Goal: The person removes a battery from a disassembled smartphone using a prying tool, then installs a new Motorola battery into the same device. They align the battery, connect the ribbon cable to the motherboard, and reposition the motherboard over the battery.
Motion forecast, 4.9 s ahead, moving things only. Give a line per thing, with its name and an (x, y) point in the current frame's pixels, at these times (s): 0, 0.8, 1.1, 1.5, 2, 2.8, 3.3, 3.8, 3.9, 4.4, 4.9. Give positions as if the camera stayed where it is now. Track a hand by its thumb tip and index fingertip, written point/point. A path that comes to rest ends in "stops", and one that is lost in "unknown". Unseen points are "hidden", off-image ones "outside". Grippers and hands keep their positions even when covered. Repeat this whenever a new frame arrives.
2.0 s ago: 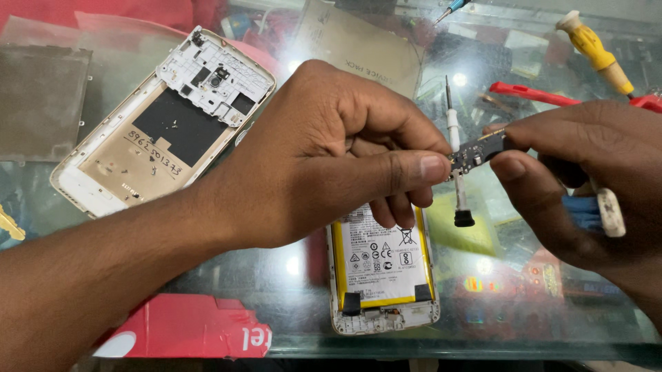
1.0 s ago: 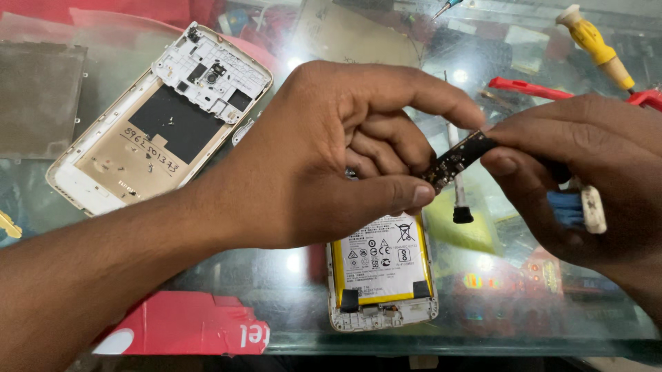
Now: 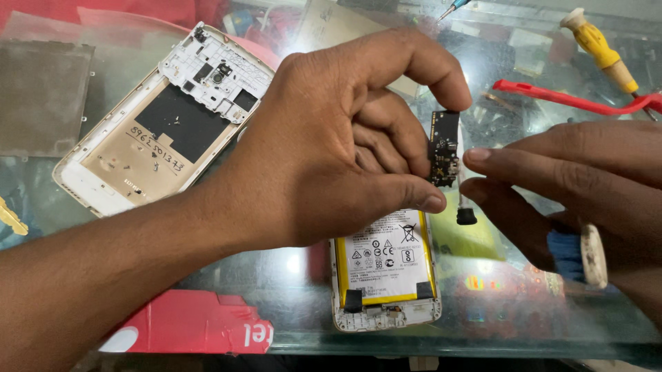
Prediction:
small black circuit board: (444, 149) (446, 170) (448, 173) (435, 125) (420, 123) (405, 121) (405, 105) (403, 103) (406, 108) (410, 116) (412, 121)
toothbrush with blue bristles: (588, 251) (554, 292) (550, 291) (567, 248) (508, 63) (502, 89) stops
white precision screwdriver: (461, 153) (461, 153) (461, 153) (461, 153) (461, 153) (463, 146) (513, 98) (505, 121) (488, 134) (445, 140) (444, 142)
left hand: (440, 197)/(451, 106) (439, 171)/(451, 133) (438, 172)/(450, 141) (427, 126)/(438, 83) (415, 118)/(423, 80) (396, 122)/(430, 91) (386, 129)/(430, 84) (399, 128)/(431, 81) (406, 134)/(436, 80) (404, 147)/(437, 89) (398, 147)/(437, 94)
right hand: (477, 213)/(468, 150) (491, 254)/(448, 209) (499, 251)/(447, 206) (470, 192)/(473, 148) (532, 80)/(519, 50) (465, 186)/(467, 163) (531, 111)/(519, 81) (494, 125)/(504, 95) (486, 136)/(474, 112) (486, 146)/(444, 121) (490, 153)/(445, 126)

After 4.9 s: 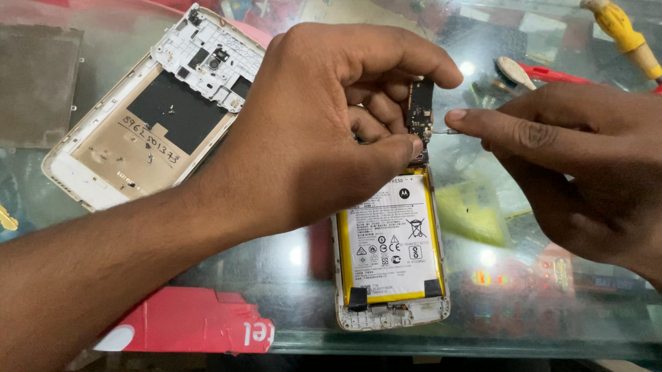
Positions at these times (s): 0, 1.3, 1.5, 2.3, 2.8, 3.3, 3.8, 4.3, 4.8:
small black circuit board: (420, 111) (413, 115) (416, 109) (418, 104) (421, 116) (424, 116) (424, 113) (430, 125) (428, 115)
white precision screwdriver: (455, 132) (453, 133) (455, 130) (452, 127) (449, 141) (447, 141) (450, 134) (452, 149) (458, 141)
left hand: (405, 138)/(447, 82) (414, 139)/(432, 95) (424, 135)/(436, 105) (428, 130)/(429, 81) (426, 150)/(444, 99) (419, 146)/(460, 83) (417, 145)/(459, 57) (413, 150)/(470, 77) (419, 146)/(461, 72)
right hand: (500, 144)/(454, 116) (495, 152)/(451, 117) (495, 144)/(452, 110) (483, 143)/(446, 108) (484, 164)/(448, 129) (479, 165)/(445, 134) (482, 156)/(448, 121) (482, 174)/(446, 138) (482, 159)/(453, 130)

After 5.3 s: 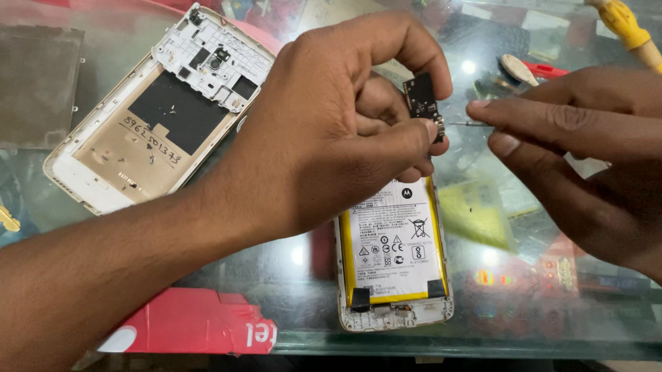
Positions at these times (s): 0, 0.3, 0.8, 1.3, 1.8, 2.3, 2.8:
small black circuit board: (424, 106) (424, 109) (418, 132) (440, 121) (439, 127) (438, 136) (441, 141)
white precision screwdriver: (478, 124) (477, 133) (473, 128) (473, 126) (471, 133) (471, 143) (477, 152)
left hand: (434, 124)/(433, 95) (434, 128)/(428, 95) (425, 142)/(416, 113) (439, 150)/(419, 137) (436, 167)/(422, 144) (443, 171)/(439, 131) (411, 181)/(406, 148)
right hand: (497, 135)/(475, 106) (493, 143)/(469, 114) (488, 137)/(469, 107) (485, 140)/(476, 107) (486, 154)/(470, 114) (482, 166)/(464, 135) (495, 167)/(467, 153)

